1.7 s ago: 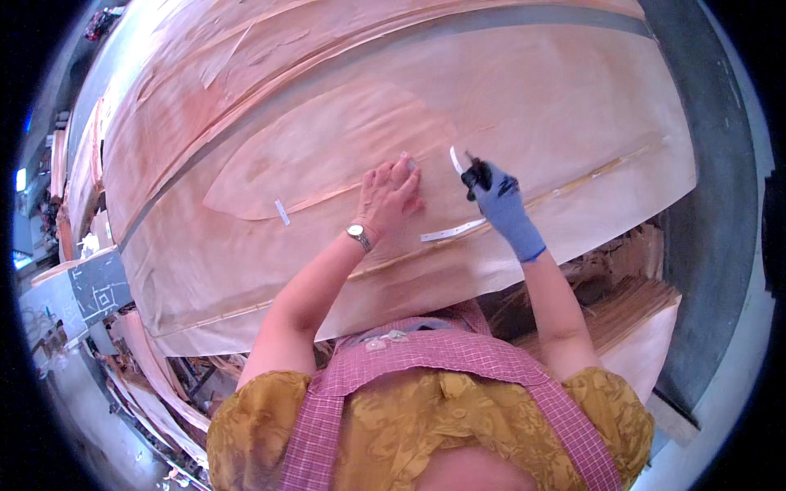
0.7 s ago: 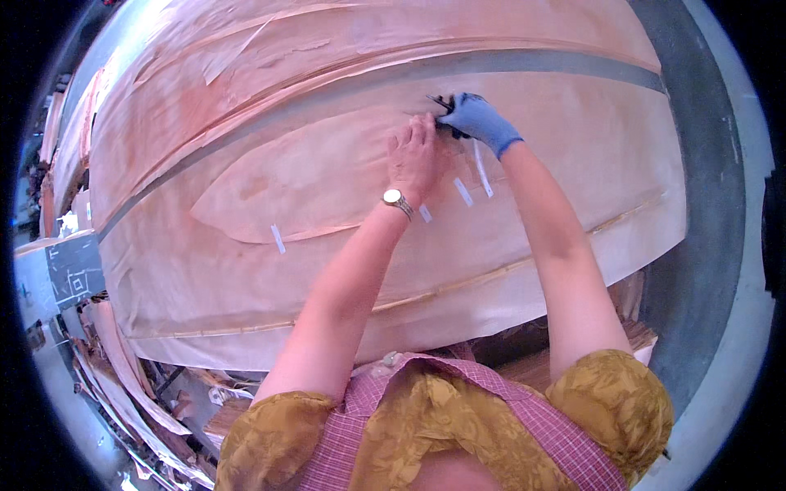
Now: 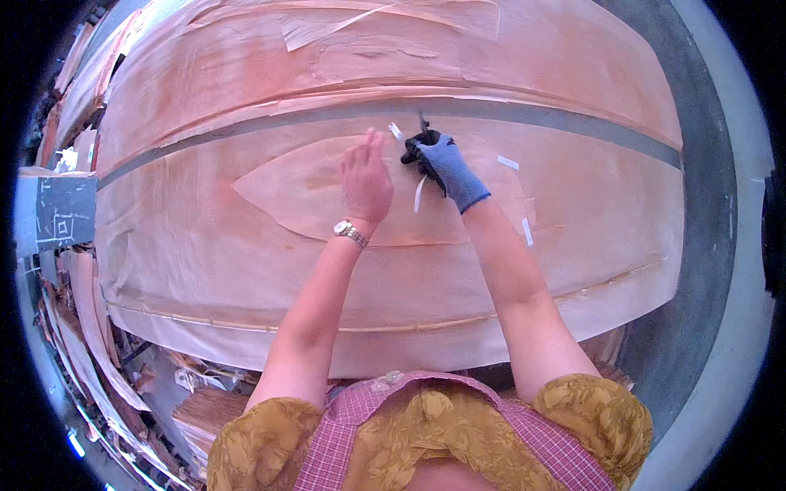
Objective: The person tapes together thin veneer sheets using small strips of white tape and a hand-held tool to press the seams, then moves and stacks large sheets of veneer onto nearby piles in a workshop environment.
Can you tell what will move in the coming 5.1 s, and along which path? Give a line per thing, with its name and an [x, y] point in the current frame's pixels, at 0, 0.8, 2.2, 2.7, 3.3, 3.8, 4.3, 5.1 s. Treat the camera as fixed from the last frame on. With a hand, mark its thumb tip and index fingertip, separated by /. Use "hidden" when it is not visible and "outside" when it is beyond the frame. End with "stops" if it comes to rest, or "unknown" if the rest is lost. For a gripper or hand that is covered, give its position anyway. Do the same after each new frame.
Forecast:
large patched veneer sheet: [387, 239] [387, 239] [387, 239] [387, 239] [387, 239] [387, 239] [387, 239] [141, 256]
long thin bamboo stick: [393, 329] [393, 329] [393, 329] [393, 329] [393, 329] [393, 329] [393, 329] [153, 343]
small dark utility knife: [424, 126] [353, 124] [266, 152] [311, 180] [263, 193] [155, 341] [129, 320] [136, 340]
long strip of white tape: [419, 193] [339, 135] [243, 182] [215, 297] [209, 380] hidden hidden hidden
left hand: [375, 162]/[373, 134] [338, 175]/[334, 156] [255, 199]/[245, 182] [261, 199]/[245, 180] [239, 396]/[232, 391] [189, 409]/[188, 406] [116, 336]/[117, 331] [113, 206]/[110, 186]
right hand: [409, 139]/[407, 143] [339, 134]/[349, 130] [273, 161]/[280, 153] [296, 206]/[324, 192] [264, 203]/[280, 197] [154, 349]/[163, 348] [118, 293]/[121, 302] [139, 342]/[141, 341]

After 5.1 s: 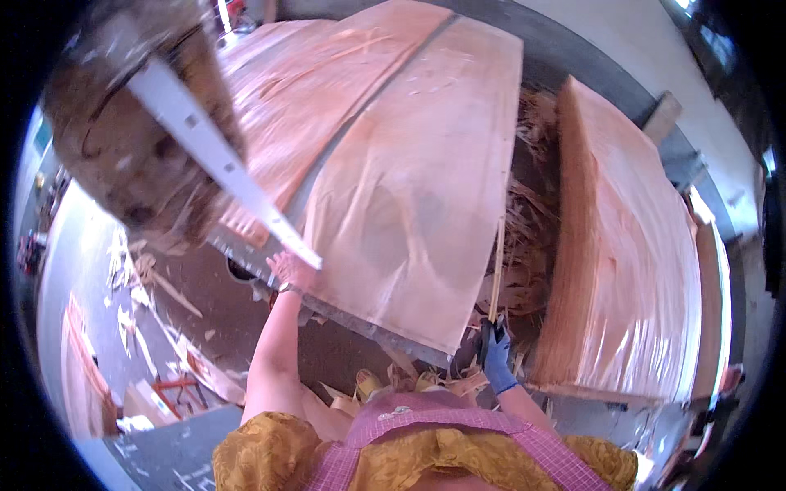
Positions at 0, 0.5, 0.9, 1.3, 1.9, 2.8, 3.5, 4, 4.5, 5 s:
large patched veneer sheet: [424, 172] [463, 171] [480, 183] [502, 205] [498, 204] [481, 183] [480, 164] [475, 170] [474, 177] [458, 234]
long thin bamboo stick: [502, 221] [484, 234] [430, 347] [421, 349] hidden hidden hidden hidden hidden [356, 367]
small dark utility knife: [481, 340] hidden hidden hidden [455, 347] [511, 263] [546, 182] [558, 145] [538, 215] [478, 346]
torn veneer scrap: hidden hidden hidden hidden hidden hidden [532, 115] [550, 131] [541, 191] [539, 263]
left hand: [309, 263]/[286, 248] [429, 210]/[421, 210] [562, 258]/[553, 254] [575, 305]/[570, 300] [520, 285]/[519, 255] [444, 283]/[427, 255] [425, 304]/[401, 273] [423, 309]/[399, 278] [429, 300]/[407, 267] [446, 277]/[423, 253]
right hand: [487, 323]/[486, 327] [470, 397]/[483, 385] [464, 389]/[472, 381] [462, 379]/[466, 374] [453, 355]/[480, 338] [510, 269]/[510, 258] [531, 132]/[529, 142] [552, 138]/[550, 140] [531, 257]/[539, 256] [475, 344]/[473, 340]

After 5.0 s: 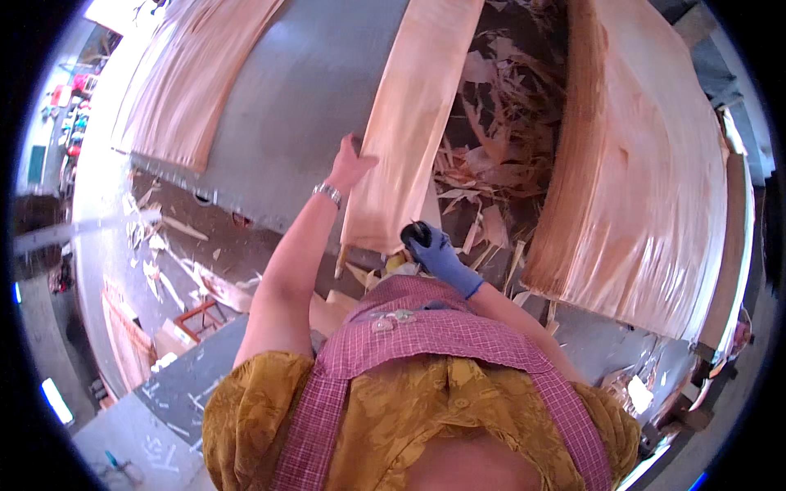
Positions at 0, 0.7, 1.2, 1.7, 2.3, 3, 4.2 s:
large patched veneer sheet: [415, 104] [433, 50] [452, 53] [583, 184] [670, 224] [713, 243] [692, 218]
small dark utility knife: [413, 241] [381, 267] [408, 292] [559, 395] [653, 384] [688, 354] [678, 338]
left hand: [375, 160]/[351, 136] [413, 159]/[399, 134] [422, 150]/[410, 139] [418, 228]/[397, 215] [482, 246]/[487, 240] [595, 246]/[595, 251] [586, 267]/[581, 267]
right hand: [407, 239]/[409, 232] [383, 254]/[410, 240] [425, 249]/[424, 250] [600, 362]/[591, 361] [681, 358]/[676, 362] [706, 331]/[701, 335] [691, 320]/[690, 317]

